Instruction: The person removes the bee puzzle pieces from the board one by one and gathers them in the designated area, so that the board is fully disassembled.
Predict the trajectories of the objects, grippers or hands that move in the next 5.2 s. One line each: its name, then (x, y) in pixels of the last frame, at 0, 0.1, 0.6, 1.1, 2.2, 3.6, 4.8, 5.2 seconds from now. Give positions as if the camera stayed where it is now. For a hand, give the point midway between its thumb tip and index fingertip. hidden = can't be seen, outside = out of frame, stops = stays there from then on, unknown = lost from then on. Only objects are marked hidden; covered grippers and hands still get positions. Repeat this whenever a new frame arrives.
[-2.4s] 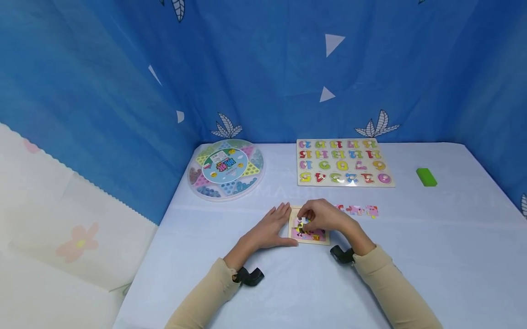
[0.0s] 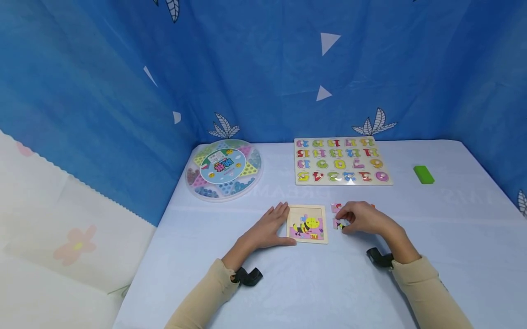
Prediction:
right hand: (340, 229) (340, 229) (340, 229) (338, 227) (309, 224) stops

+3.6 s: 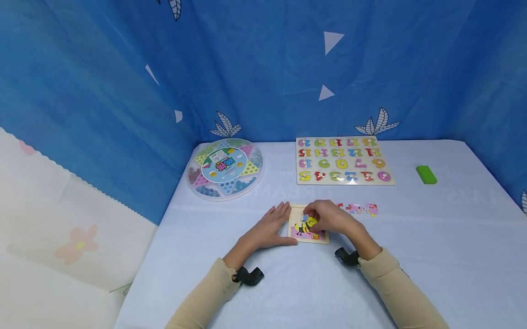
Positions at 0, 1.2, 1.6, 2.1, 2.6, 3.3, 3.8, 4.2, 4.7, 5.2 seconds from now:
puzzle piece with striped bee body and blue wing: (308, 221) (308, 219) (310, 220) (316, 221) (320, 222) (337, 223) (349, 225) (356, 225) stops
right hand: (307, 225) (308, 222) (310, 223) (317, 224) (322, 225) (339, 226) (350, 228) (358, 227) stops

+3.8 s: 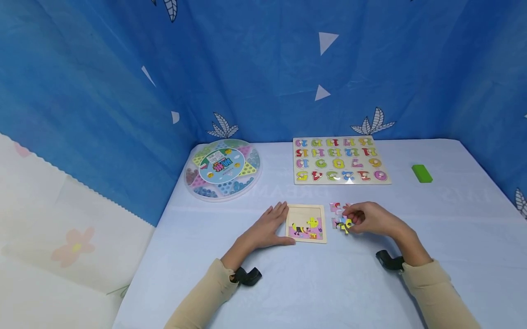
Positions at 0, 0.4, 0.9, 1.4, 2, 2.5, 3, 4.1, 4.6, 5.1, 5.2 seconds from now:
puzzle piece with striped bee body and blue wing: (346, 224) (353, 224) (358, 224) (356, 224) (356, 224) (356, 224) hidden hidden hidden hidden hidden
right hand: (348, 227) (355, 226) (359, 227) (358, 228) (358, 227) (356, 225) (344, 225) (313, 226) stops

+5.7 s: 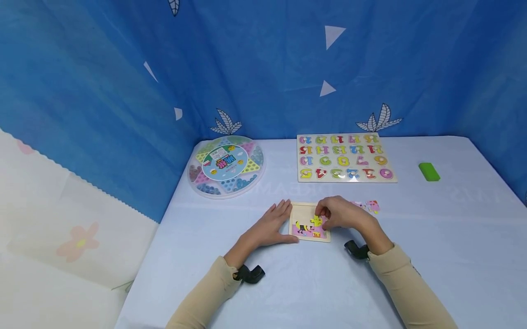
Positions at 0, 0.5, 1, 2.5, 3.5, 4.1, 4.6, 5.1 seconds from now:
pink puzzle piece with yellow bee face: (319, 220) (319, 221) (319, 220) (332, 222) (357, 222) (373, 223) (379, 223) (379, 223)
right hand: (319, 225) (318, 225) (319, 224) (333, 225) (358, 227) (375, 229) (381, 228) (381, 228)

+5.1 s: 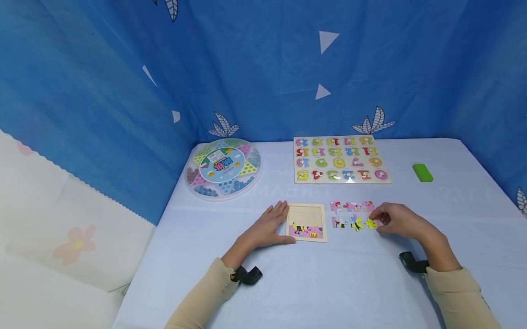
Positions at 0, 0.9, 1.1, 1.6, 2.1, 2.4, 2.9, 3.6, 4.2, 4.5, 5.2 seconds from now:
right hand: (376, 228) (361, 227) (351, 227) (324, 227) (304, 229) (298, 231) stops

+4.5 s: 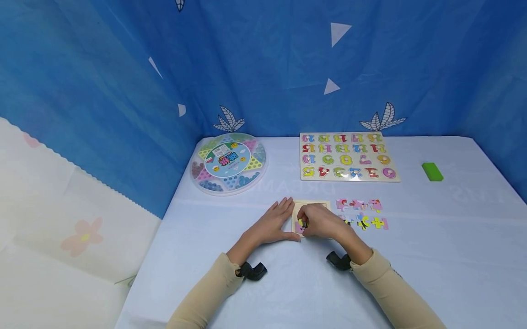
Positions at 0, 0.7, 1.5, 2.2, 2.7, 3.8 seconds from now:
pink corner puzzle piece with bee stripes: (301, 228) (304, 225) (317, 227) (332, 229) (342, 234) (346, 239)
right hand: (300, 230) (303, 228) (318, 230) (333, 234) (343, 240) (348, 245)

